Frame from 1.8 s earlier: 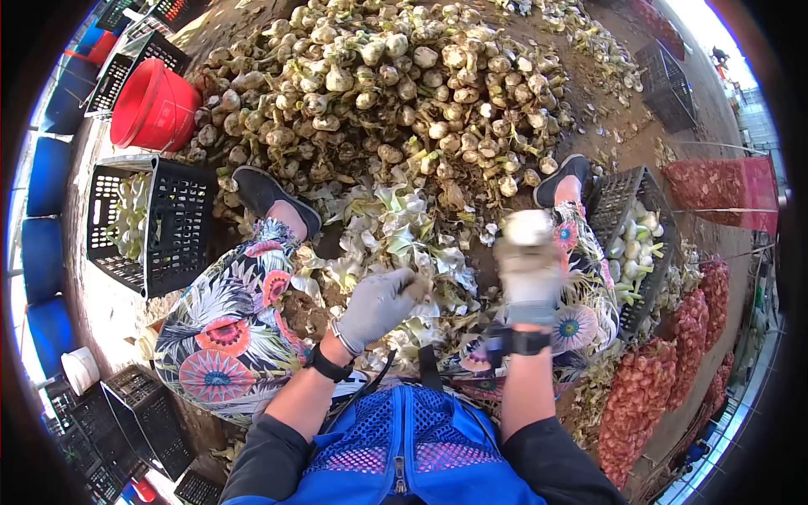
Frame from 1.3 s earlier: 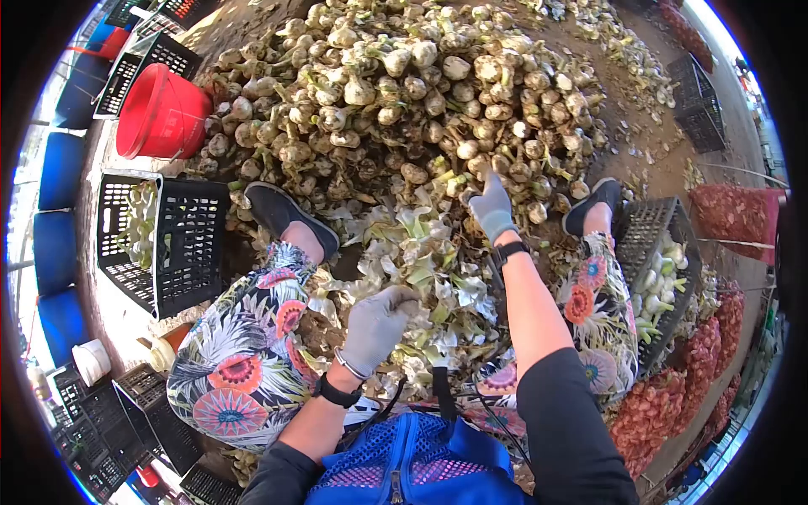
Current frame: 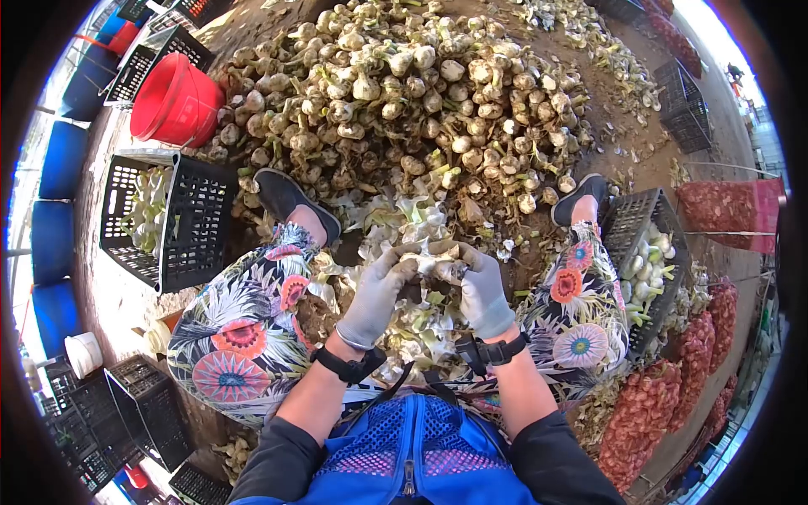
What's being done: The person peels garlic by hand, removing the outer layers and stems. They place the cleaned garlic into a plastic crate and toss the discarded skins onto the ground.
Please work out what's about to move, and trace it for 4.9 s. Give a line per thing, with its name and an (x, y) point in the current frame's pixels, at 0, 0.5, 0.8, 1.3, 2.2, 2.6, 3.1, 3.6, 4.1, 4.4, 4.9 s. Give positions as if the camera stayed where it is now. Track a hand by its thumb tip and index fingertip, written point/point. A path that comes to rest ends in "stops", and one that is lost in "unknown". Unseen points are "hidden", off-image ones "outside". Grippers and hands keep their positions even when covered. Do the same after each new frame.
small garlic bulb with stem: (429, 263) (435, 288) (440, 273) (466, 273) (464, 270) (155, 191) hidden hidden hidden hidden hidden
garlic bulb with green stem: hidden hidden hidden hidden hidden (450, 176) (415, 229) (412, 253) (416, 285) (430, 284) (460, 261)
left hand: (411, 263)/(420, 253) (421, 272)/(446, 286) (426, 277)/(433, 271) (452, 331)/(448, 320) (432, 295)/(426, 266) (180, 210)/(210, 180) (417, 253)/(401, 219) (417, 264)/(408, 237) (405, 266)/(429, 283) (425, 275)/(437, 277) (439, 296)/(428, 272)
right hand: (442, 267)/(435, 252) (453, 262)/(446, 239) (450, 280)/(443, 262) (482, 254)/(474, 259) (485, 249)/(466, 255) (454, 196)/(453, 171) (436, 216)/(429, 208) (441, 246)/(438, 238) (437, 262)/(427, 253) (457, 278)/(451, 250) (492, 247)/(483, 240)

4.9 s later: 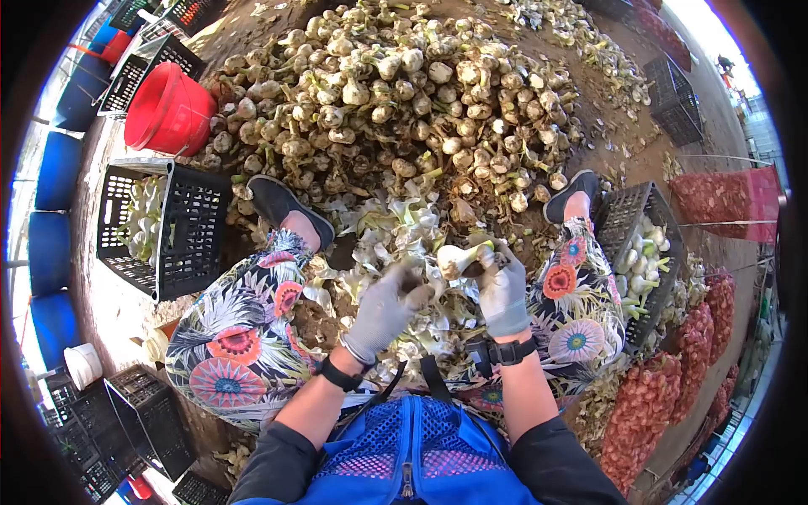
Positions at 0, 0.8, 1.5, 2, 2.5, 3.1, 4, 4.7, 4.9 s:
garlic bulb with green stem: (452, 260) (418, 263) (419, 266) (433, 308) (491, 366) (508, 319) (461, 299) (422, 289) (387, 245)
left hand: (433, 296)/(421, 272) (425, 278)/(411, 247) (419, 274)/(415, 251) (417, 291)/(446, 311) (491, 356)/(505, 340) (483, 371)/(489, 324) (452, 346)/(454, 333) (407, 301)/(404, 299) (414, 312)/(417, 297)
right hand: (483, 246)/(474, 238) (451, 263)/(443, 257) (450, 262)/(445, 255) (468, 305)/(461, 287) (520, 371)/(512, 337) (532, 313)/(516, 301) (490, 273)/(468, 274) (443, 266)/(435, 263) (394, 225)/(393, 216)

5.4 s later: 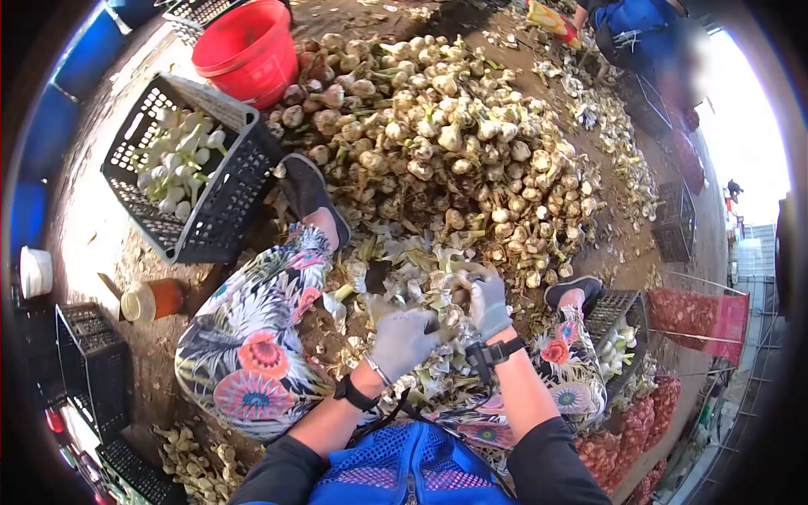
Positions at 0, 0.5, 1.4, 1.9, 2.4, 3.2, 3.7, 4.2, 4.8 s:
large garlic bulb with stem: hidden (454, 212) (442, 301) (449, 312) (455, 310) (461, 361) (467, 321) (490, 322) (467, 319)
left hand: (446, 332)/(430, 331) (445, 315)/(438, 304) (456, 312)/(445, 283) (455, 332)/(456, 289) (471, 325)/(453, 290) (468, 337)/(475, 351) (467, 324)/(467, 305) (460, 332)/(455, 333) (482, 337)/(472, 300)
right hand: (458, 275)/(454, 269) (457, 229)/(446, 212) (478, 314)/(478, 302) (492, 302)/(485, 294) (473, 309)/(467, 304) (482, 327)/(478, 306) (485, 330)/(482, 315) (513, 317)/(507, 309) (506, 316)/(499, 306)

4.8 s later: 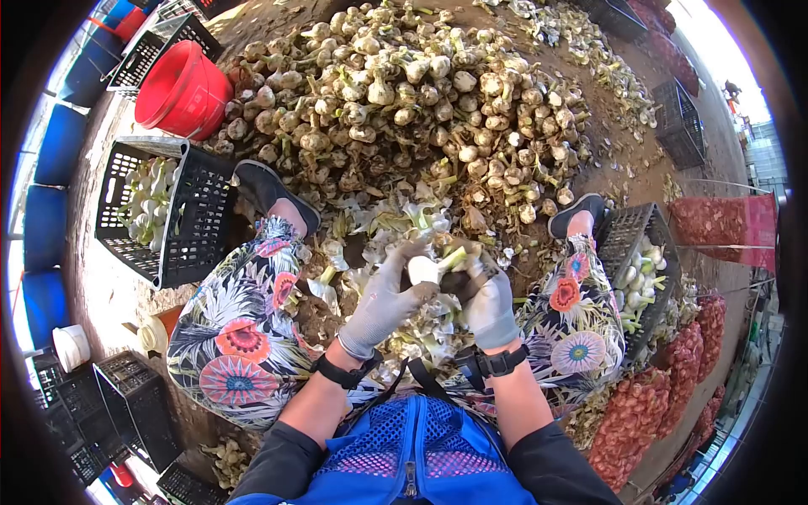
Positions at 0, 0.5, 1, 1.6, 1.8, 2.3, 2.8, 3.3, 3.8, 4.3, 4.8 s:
large garlic bulb with stem: (423, 270) (414, 264) (412, 264) (414, 267) (415, 266) (412, 287) (423, 299) (472, 264) (467, 268) (471, 272) hidden
white garlic husk with green stalk: hidden hidden hidden hidden hidden hidden hidden (377, 228) (390, 232) (380, 243) (450, 264)
left hand: (435, 287)/(423, 249) (430, 284)/(412, 245) (428, 283)/(413, 243) (428, 286)/(415, 250) (427, 280)/(417, 250) (389, 259)/(423, 281) (410, 274)/(438, 280) (385, 258)/(386, 254) (401, 274)/(407, 260) (394, 268)/(392, 261) (446, 318)/(450, 282)
right hand: (471, 258)/(463, 248) (439, 262)/(436, 261) (440, 266)/(435, 261) (448, 279)/(437, 258) (442, 277)/(435, 258) (452, 289)/(438, 265) (442, 300)/(438, 272) (494, 264)/(483, 252) (487, 271)/(468, 258) (500, 274)/(480, 258) (473, 322)/(461, 304)

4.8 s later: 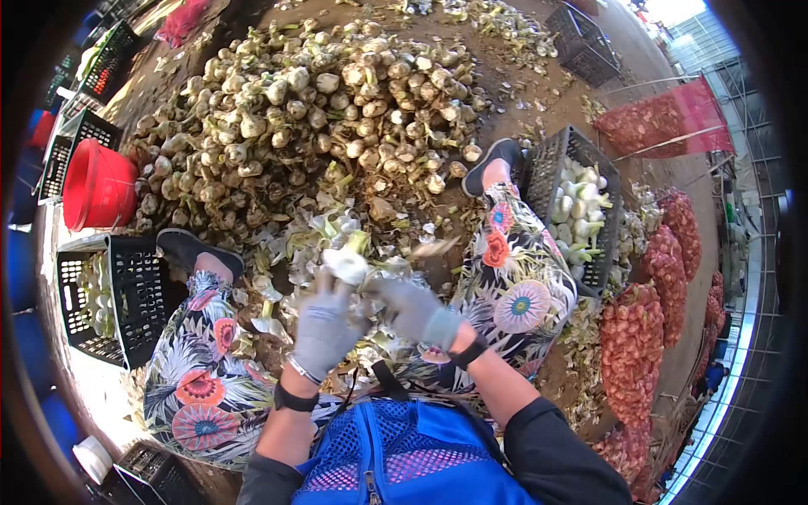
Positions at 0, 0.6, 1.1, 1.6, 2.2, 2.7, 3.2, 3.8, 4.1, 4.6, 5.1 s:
garlic bulb with pale stem: hidden hidden (427, 209) (309, 268) (311, 267) (307, 285) (325, 298) (353, 275) (541, 192) hidden hidden
garlic bulb with long stem: hidden hidden hidden (419, 187) (419, 187) (419, 187) (419, 187) (419, 187) (419, 187) (382, 205) (301, 267)
left hand: (362, 315)/(352, 280) (343, 286)/(339, 279) (351, 275)/(343, 266) (317, 277)/(300, 253) (314, 279)/(297, 254) (288, 279)/(306, 267) (324, 291)/(330, 279) (348, 304)/(343, 297) (349, 302)/(344, 293) (356, 275)/(339, 263) (335, 278)/(306, 255)
right hand: (391, 310)/(373, 297) (476, 152)/(476, 139) (435, 196)/(438, 182) (343, 262)/(334, 240) (338, 262)/(336, 257) (341, 274)/(327, 259) (344, 290)/(331, 265) (383, 251)/(378, 252) (542, 196)/(543, 184) (407, 204)/(397, 198) (343, 258)/(339, 254)

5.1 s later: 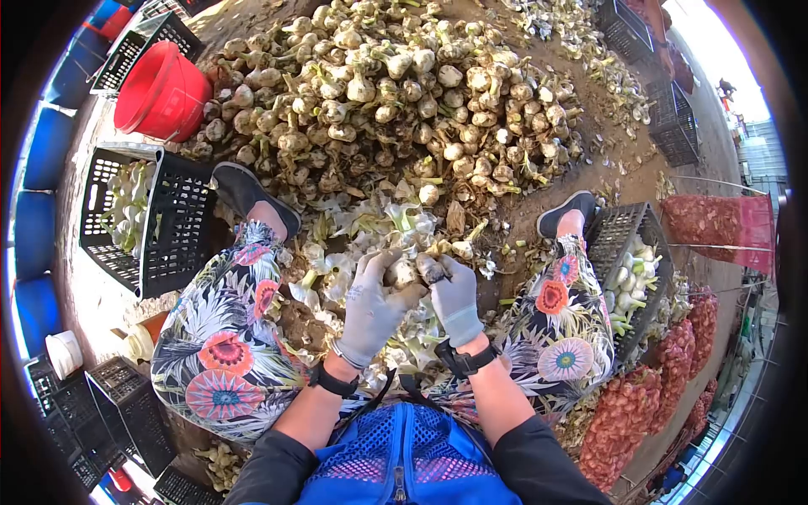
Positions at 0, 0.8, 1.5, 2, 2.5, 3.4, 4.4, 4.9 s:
garlic bulb with long stem: (403, 271) (416, 327) (413, 321) (444, 280) (434, 284) (450, 290) (445, 296) hidden
left hand: (421, 287)/(395, 252) (420, 321)/(428, 311) (411, 310)/(418, 299) (380, 277)/(389, 269) (416, 297)/(409, 291) (421, 320)/(421, 308) (413, 292)/(403, 296) (412, 290)/(407, 288)
right hand: (427, 265)/(421, 259) (447, 284)/(423, 253) (427, 290)/(422, 273) (473, 272)/(459, 262) (457, 283)/(461, 272) (473, 270)/(469, 269) (474, 276)/(468, 280) (573, 253)/(572, 247)

